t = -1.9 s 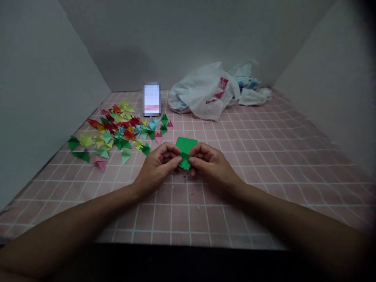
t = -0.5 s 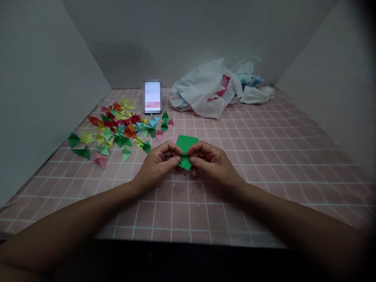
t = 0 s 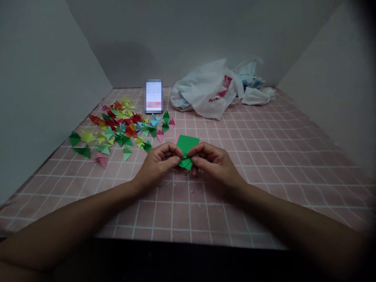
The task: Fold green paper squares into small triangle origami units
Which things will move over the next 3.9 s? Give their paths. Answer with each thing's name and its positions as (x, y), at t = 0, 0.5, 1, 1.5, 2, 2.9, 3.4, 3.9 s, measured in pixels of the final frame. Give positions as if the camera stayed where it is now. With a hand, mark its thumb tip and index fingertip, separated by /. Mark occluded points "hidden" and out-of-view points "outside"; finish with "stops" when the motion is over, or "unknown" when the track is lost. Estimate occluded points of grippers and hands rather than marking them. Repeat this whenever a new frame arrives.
left hand: (184, 159)/(181, 157) (184, 160)/(182, 157) (184, 160)/(182, 156) (184, 160)/(182, 158) (182, 160)/(181, 160) (183, 161)/(183, 162) (180, 162)/(183, 164) (180, 165)/(184, 167)

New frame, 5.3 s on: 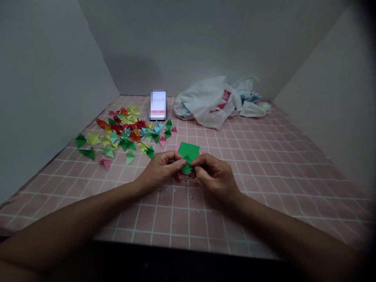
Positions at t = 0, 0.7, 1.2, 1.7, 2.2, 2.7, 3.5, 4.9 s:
left hand: (190, 162)/(184, 168) (191, 168)/(188, 165) (190, 167)/(182, 167) (190, 166)/(184, 169) (190, 169)/(183, 171) (192, 172)/(186, 173) (193, 171)/(184, 171) (192, 174)/(185, 177)
right hand: (195, 167)/(192, 168) (192, 159)/(197, 168) (190, 161)/(197, 169) (190, 162)/(197, 171) (190, 165)/(198, 173) (191, 163)/(198, 171) (191, 161)/(198, 169) (189, 164)/(194, 175)

